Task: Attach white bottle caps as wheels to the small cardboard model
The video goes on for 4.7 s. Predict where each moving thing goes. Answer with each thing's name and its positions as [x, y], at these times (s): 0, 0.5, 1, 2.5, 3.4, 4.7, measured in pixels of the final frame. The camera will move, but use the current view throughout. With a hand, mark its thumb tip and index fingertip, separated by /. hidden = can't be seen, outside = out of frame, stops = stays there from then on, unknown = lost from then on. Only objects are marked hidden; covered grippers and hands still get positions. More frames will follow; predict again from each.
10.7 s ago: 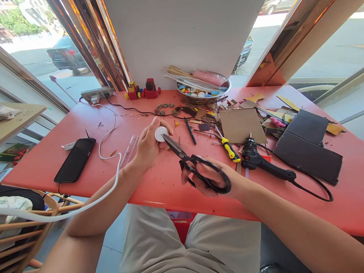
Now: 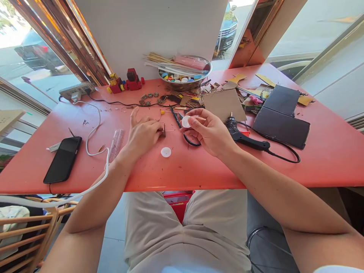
white bottle cap: [186, 121] [184, 121] [180, 126] [180, 130] [178, 132] [180, 128]
small cardboard model with axle: [162, 131] [166, 129] [169, 132] stops
right hand: [188, 118]/[186, 117] [187, 119]/[184, 116] [182, 128]/[178, 121] [171, 136]/[174, 131] [175, 138]/[173, 133] [176, 138]/[178, 126]

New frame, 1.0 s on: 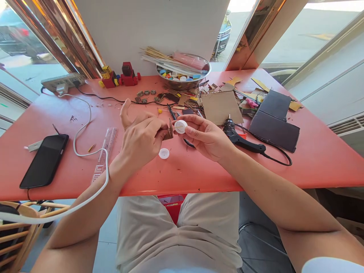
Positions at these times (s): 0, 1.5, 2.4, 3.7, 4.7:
right hand: [183, 129]/[178, 121] [172, 138]/[174, 131] [174, 138]/[173, 134] [177, 140]/[177, 127] [173, 137]/[172, 131]

